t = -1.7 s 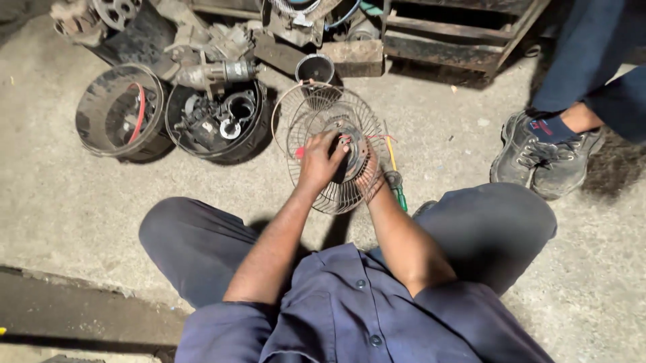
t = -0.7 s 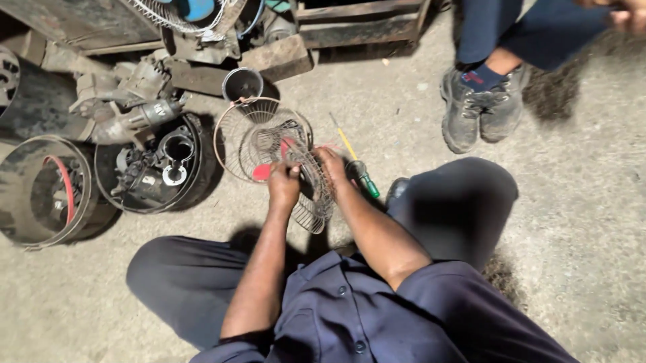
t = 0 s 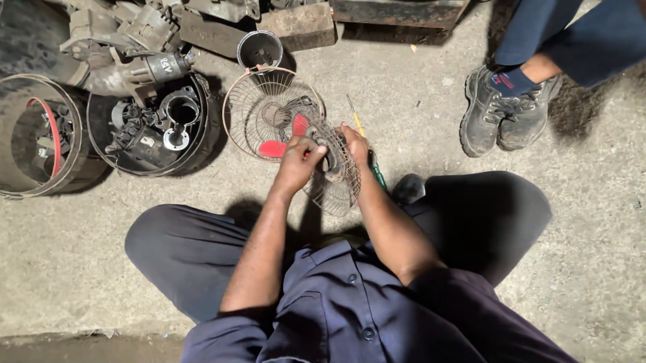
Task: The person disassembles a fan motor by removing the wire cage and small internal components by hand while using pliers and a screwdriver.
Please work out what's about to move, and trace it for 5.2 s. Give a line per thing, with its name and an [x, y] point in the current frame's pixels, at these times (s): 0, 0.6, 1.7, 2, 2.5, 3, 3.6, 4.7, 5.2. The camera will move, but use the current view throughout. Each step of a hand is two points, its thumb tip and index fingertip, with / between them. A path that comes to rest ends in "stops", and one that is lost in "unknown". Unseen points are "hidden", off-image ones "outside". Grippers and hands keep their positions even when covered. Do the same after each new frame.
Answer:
wire fan cage with motor housing: [334, 166] [330, 171] [342, 166] [350, 162] [351, 149] [323, 151] [314, 144] [352, 133] [349, 129]
motor rotor with end cap and red wires: [321, 157] [317, 159] [326, 160] [345, 158] [345, 152] [315, 154] [305, 148] [224, 130] [218, 133]
left hand: [323, 150]/[318, 152] [323, 152]/[320, 152] [338, 157]/[323, 160] [344, 161]/[344, 162] [335, 161]/[333, 145] [311, 152]/[307, 141] [295, 143]/[297, 134] [197, 137]/[200, 134] [192, 138]/[196, 133]
right hand: [344, 123]/[335, 129] [345, 124]/[335, 130] [362, 122]/[348, 133] [374, 121]/[349, 127] [375, 116]/[338, 127] [342, 129]/[313, 130] [332, 121]/[311, 124] [353, 102]/[333, 104] [353, 102]/[334, 106]

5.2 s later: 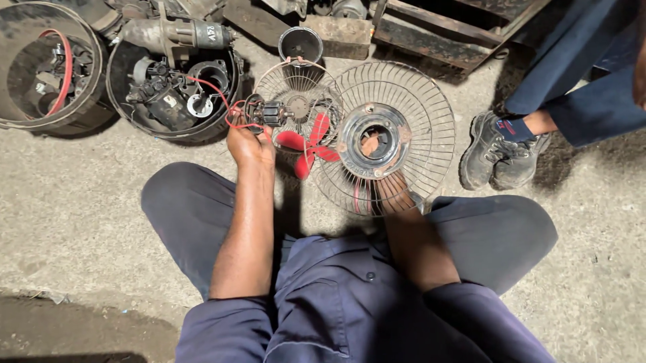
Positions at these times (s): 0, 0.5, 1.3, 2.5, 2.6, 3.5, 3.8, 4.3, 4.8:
wire fan cage with motor housing: [378, 140] [358, 139] [357, 137] [406, 111] [404, 110] [382, 131] [381, 132] [363, 144] [390, 134]
motor rotor with end cap and red wires: [263, 112] [265, 114] [268, 115] [324, 177] [328, 175] hidden hidden hidden hidden
left hand: [235, 111]/[240, 108] [236, 112]/[243, 106] [239, 113]/[247, 112] [310, 174]/[311, 175] [303, 166]/[302, 168] [376, 112]/[369, 107] [368, 116]/[365, 108] [353, 122]/[357, 133] [310, 116]/[312, 102]
right hand: [388, 116]/[368, 116] [381, 122]/[361, 123] [367, 118]/[351, 123] [430, 80]/[409, 83] [424, 81]/[405, 84] [400, 97]/[387, 104] [403, 102]/[384, 111] [391, 106]/[384, 118] [413, 113]/[394, 110]

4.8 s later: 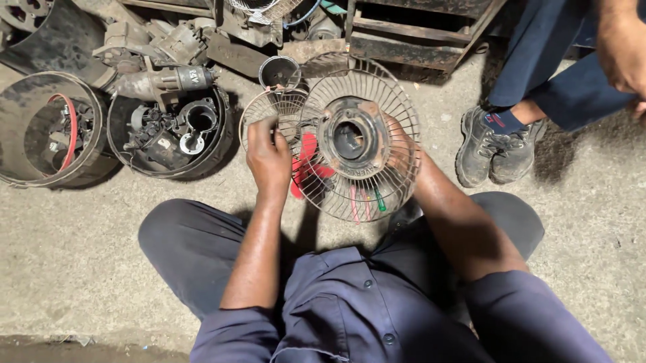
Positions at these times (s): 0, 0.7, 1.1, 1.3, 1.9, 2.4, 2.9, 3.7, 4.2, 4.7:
wire fan cage with motor housing: [354, 139] [357, 146] [354, 142] [355, 143] [353, 149] [354, 148] [358, 146] [380, 134] [360, 135] [352, 137]
left hand: [276, 132]/[275, 119] [328, 164]/[335, 131] [331, 159]/[339, 138] [325, 163]/[341, 134] [340, 141]/[323, 119] [338, 140]/[326, 128] [332, 139]/[325, 124] [303, 132]/[291, 118] [284, 141]/[286, 134] [279, 140]/[266, 128]
right hand: [373, 116]/[355, 116] [359, 109]/[349, 116] [362, 105]/[348, 112] [364, 107]/[348, 115] [354, 110]/[346, 119] [359, 113]/[348, 117] [364, 111]/[350, 116] [372, 111]/[353, 118] [365, 112]/[345, 120] [359, 115]/[341, 121]

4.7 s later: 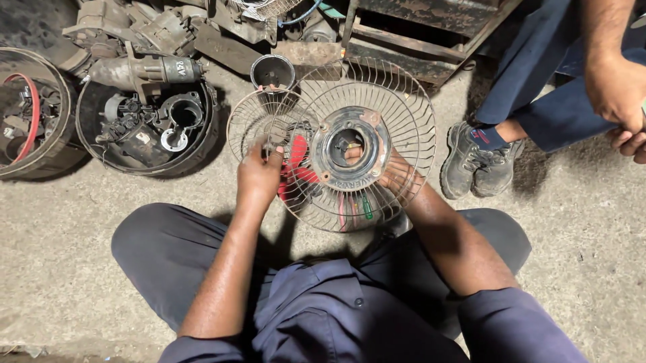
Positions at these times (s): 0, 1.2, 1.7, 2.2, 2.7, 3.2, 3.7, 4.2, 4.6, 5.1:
wire fan cage with motor housing: [352, 149] [310, 130] [313, 130] [323, 134] [323, 139] [298, 140] [321, 147] [318, 151] [312, 151] [309, 151]
left hand: [280, 149]/[266, 134] [239, 167]/[262, 147] [270, 167]/[270, 140] [283, 169]/[283, 149] [286, 171]/[286, 154] [270, 177]/[269, 160] [312, 184]/[306, 178] [312, 184]/[310, 178] [311, 180]/[307, 170] [301, 171]/[295, 169]
right hand: [361, 129]/[342, 133] [360, 142]/[349, 127] [368, 138]/[354, 127] [361, 140]/[349, 139] [357, 146]/[348, 146] [340, 156]/[335, 141] [340, 153]/[336, 158] [336, 152]/[336, 167] [334, 155]/[331, 160] [337, 152]/[338, 156]

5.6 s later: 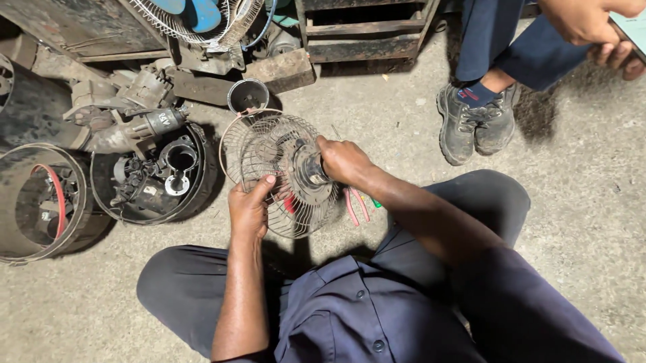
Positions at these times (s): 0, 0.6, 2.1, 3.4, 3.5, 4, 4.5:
wire fan cage with motor housing: [296, 173] [279, 158] [378, 130] stops
pink-handled pliers: [355, 203] [355, 203] [355, 203] [355, 203] [346, 198] [351, 221] [349, 221]
green-handled yellow screwdriver: [373, 200] [373, 200] [373, 200] [373, 200] [373, 200] [373, 200] [359, 167]
left hand: [272, 178]/[271, 177] [260, 174]/[255, 164] [221, 182]/[220, 184] [239, 199]/[230, 192] [239, 198]/[230, 192] [242, 200]/[233, 193] [246, 203]/[238, 194]
right hand: [330, 156]/[325, 144] [295, 161]/[300, 124] [384, 130]/[398, 115] [359, 205]/[364, 207] [361, 201]/[367, 202] [368, 240]/[370, 236] [364, 188]/[357, 167]

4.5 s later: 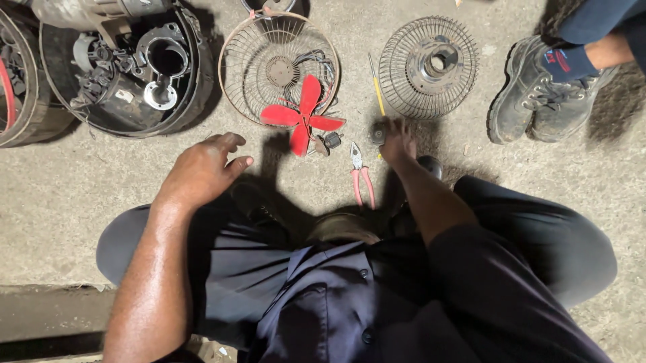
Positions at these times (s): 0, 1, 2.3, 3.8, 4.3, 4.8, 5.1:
motor rotor with end cap and red wires: [327, 142] [327, 142] [324, 148] [424, 293] [384, 265] [343, 206] [332, 180]
green-handled yellow screwdriver: [383, 110] [380, 103] [393, 124] stops
small round metal motor cap: [378, 133] [365, 119] [365, 119] [365, 119] [365, 119] hidden hidden
left hand: [250, 162]/[240, 144] [254, 163]/[244, 146] [250, 166]/[239, 150] [363, 191]/[341, 91] [355, 188]/[342, 95] [346, 175]/[331, 95] [342, 166]/[325, 90]
right hand: [387, 145]/[386, 117] [355, 137]/[366, 103] [336, 146]/[329, 138] [395, 194]/[398, 130] [384, 176]/[369, 133] [377, 154]/[366, 99] [387, 141]/[371, 88]

